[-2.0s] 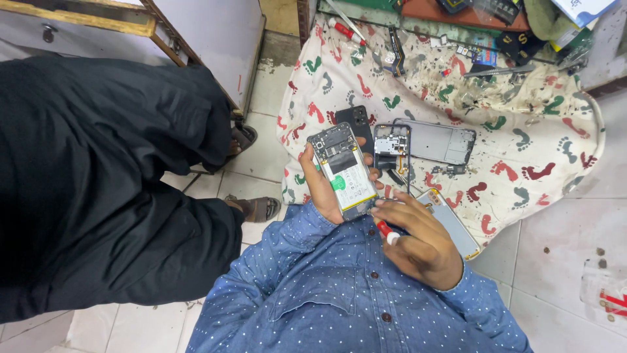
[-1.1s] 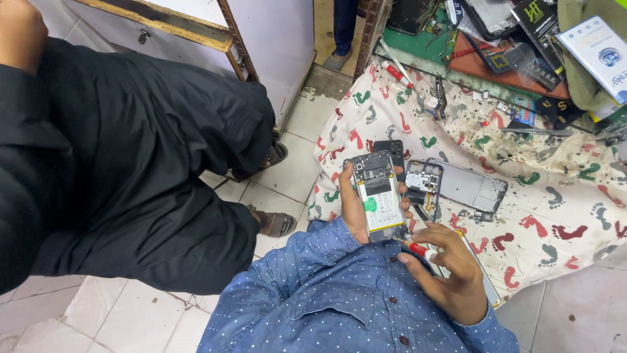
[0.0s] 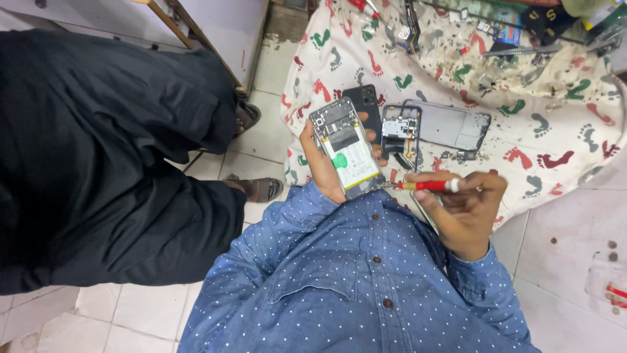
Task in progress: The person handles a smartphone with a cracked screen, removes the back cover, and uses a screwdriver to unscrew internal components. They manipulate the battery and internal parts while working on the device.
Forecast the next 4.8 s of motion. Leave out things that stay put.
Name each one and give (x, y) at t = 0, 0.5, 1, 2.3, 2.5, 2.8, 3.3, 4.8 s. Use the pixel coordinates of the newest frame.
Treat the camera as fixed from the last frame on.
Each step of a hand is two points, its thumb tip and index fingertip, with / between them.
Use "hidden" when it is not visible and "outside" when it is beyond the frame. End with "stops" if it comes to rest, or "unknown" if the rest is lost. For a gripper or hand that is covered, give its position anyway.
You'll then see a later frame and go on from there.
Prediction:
red screwdriver with white cap: (423, 185) (421, 181) (422, 169) (412, 189) (410, 196) (404, 200) (392, 213) (399, 201)
right hand: (422, 193)/(462, 181) (416, 186)/(457, 172) (424, 171)/(447, 150) (404, 193)/(447, 185) (403, 199)/(443, 195) (393, 205)/(436, 200) (384, 224)/(415, 218) (388, 212)/(428, 206)

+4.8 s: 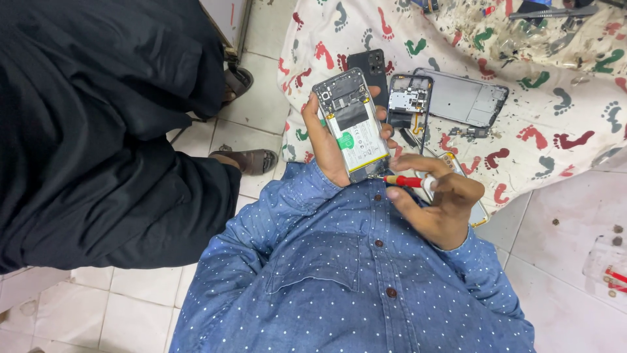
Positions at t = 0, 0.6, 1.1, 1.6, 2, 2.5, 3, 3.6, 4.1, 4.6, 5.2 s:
opened smartphone with black board cover and white battery: (353, 125) (353, 123) (353, 124) (350, 124) (351, 124) (346, 122) (343, 120) (352, 134) (357, 134) (359, 138) (364, 140)
red screwdriver with white cap: (406, 181) (403, 181) (403, 181) (401, 179) (400, 181) (442, 159) (405, 159) (390, 170) (385, 179) (369, 172) (383, 156)
small black speaker cover: (370, 169) (371, 167) (372, 168) (370, 168) (372, 168) (369, 165) (367, 164) (364, 178) (363, 180) (358, 184) (364, 178)
left hand: (312, 92)/(367, 79) (308, 91)/(377, 86) (309, 95)/(367, 81) (308, 94)/(374, 88) (307, 93)/(372, 83) (298, 95)/(367, 82) (295, 96)/(361, 83) (314, 97)/(369, 104) (324, 95)/(378, 111) (331, 96)/(381, 120) (338, 95)/(391, 120)
right hand: (392, 193)/(437, 188) (390, 195)/(427, 195) (392, 194)/(427, 196) (391, 191)/(431, 186) (397, 187)/(435, 180) (444, 162)/(463, 149) (386, 180)/(389, 156) (380, 183)/(377, 173) (376, 178)/(374, 173) (373, 193)/(372, 172) (374, 177)/(375, 164)

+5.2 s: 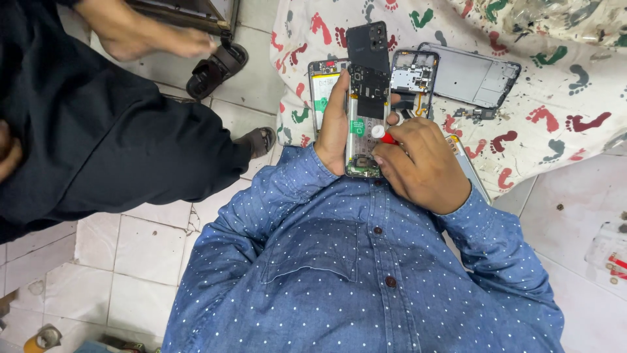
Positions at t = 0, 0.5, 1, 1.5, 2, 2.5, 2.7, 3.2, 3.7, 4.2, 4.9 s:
opened smartphone with black board cover and white battery: (367, 121) (369, 119) (366, 88) (384, 99) (405, 107) (422, 136) (417, 136) (394, 76) (436, 146) (423, 153) (426, 153)
red screwdriver with white cap: (388, 138) (402, 140) (504, 137) (498, 144) hidden hidden hidden (417, 166) (507, 106) (472, 120) (475, 128)
small black speaker cover: (366, 162) (424, 152) (468, 144) hidden hidden hidden hidden hidden hidden hidden hidden
small green circuit board: (363, 172) (363, 169) (380, 162) (411, 185) (415, 200) (410, 216) (411, 217) (436, 133) (479, 110) (443, 120) (447, 123)
left hand: (341, 71)/(397, 99) (336, 69)/(399, 94) (295, 38)/(414, 40) (255, 39)/(448, 31) (282, 42)/(432, 14) (281, 98)/(368, 75) (273, 91)/(382, 58) (311, 64)/outside (392, 125)/(415, 106) (424, 129)/(420, 117) (423, 128)/(425, 113)
right hand: (378, 161)/(379, 148) (386, 169)/(394, 155) (478, 153)/(486, 155) (470, 162)/(482, 163) (447, 165)/(466, 136) (490, 129)/(458, 106) (468, 139)/(464, 108) (430, 155)/(410, 155) (492, 124)/(487, 132) (454, 135)/(455, 138) (450, 137)/(457, 136)

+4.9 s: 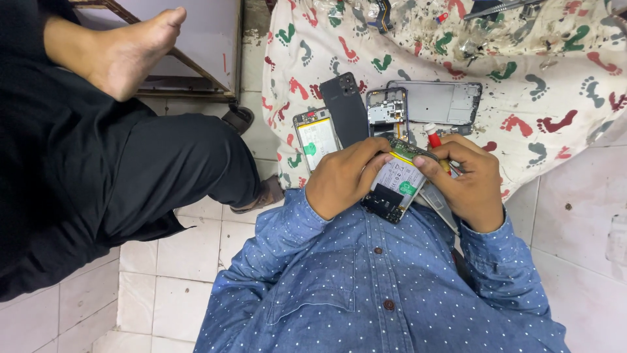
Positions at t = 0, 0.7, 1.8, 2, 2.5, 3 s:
small green circuit board: (409, 151) (412, 159) (401, 157) (398, 170) (132, 57) (18, 94)
left hand: (386, 160)/(385, 147) (399, 166)/(404, 143) (382, 160)/(380, 152) (380, 170)/(384, 163) (146, 68)/(141, 62) (40, 105)/(39, 103)
right hand: (418, 162)/(427, 159) (408, 177)/(422, 161) (405, 171)/(420, 156) (407, 169)/(418, 153) (407, 166)/(421, 154) (406, 164)/(424, 154)

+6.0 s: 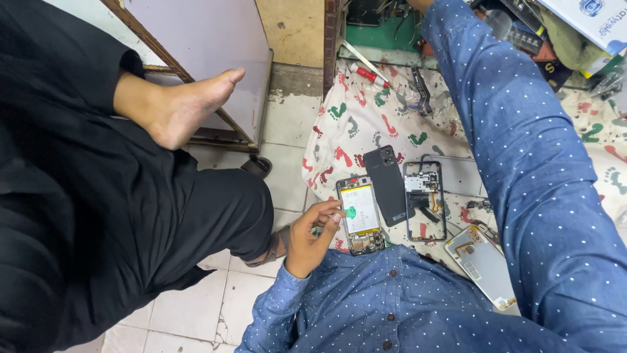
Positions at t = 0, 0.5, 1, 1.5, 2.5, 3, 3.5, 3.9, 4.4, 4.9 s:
opened smartphone with yellow-edged battery and red tab: (361, 214) (361, 214) (361, 214) (356, 213) (363, 225) (361, 243) (380, 250) (404, 271) (406, 276) (409, 275)
left hand: (336, 216)/(337, 200) (337, 215)/(337, 199) (336, 216)/(335, 199) (347, 212)/(331, 185) (349, 209)/(342, 197) (346, 211)/(352, 200) (347, 209)/(389, 204) (364, 220)/(417, 232) (367, 228)/(420, 249) (378, 257)/(439, 253)

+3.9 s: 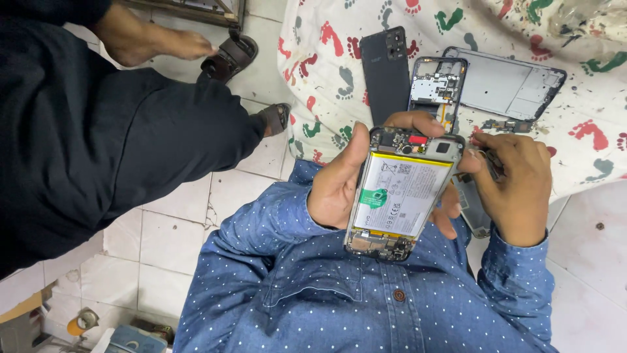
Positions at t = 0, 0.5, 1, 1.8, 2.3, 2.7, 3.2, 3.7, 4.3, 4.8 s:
opened smartphone with yellow-edged battery and red tab: (400, 194) (401, 202) (405, 205) (359, 167) (364, 156) (391, 153) (395, 155) (393, 158) (395, 177) (366, 201)
metal tweezers: hidden hidden hidden hidden hidden (403, 188) (393, 183) (396, 188) (439, 143) (443, 147)
left hand: (353, 122)/(428, 143) (355, 135)/(428, 168) (362, 182)/(456, 178) (323, 130)/(374, 120) (321, 126)/(375, 112) (341, 190)/(387, 128) (349, 204)/(390, 139) (361, 208)/(394, 141) (364, 191)/(411, 130) (358, 153)/(414, 139)
right hand: (474, 159)/(479, 142) (467, 163)/(473, 141) (468, 162)/(472, 140) outside unknown

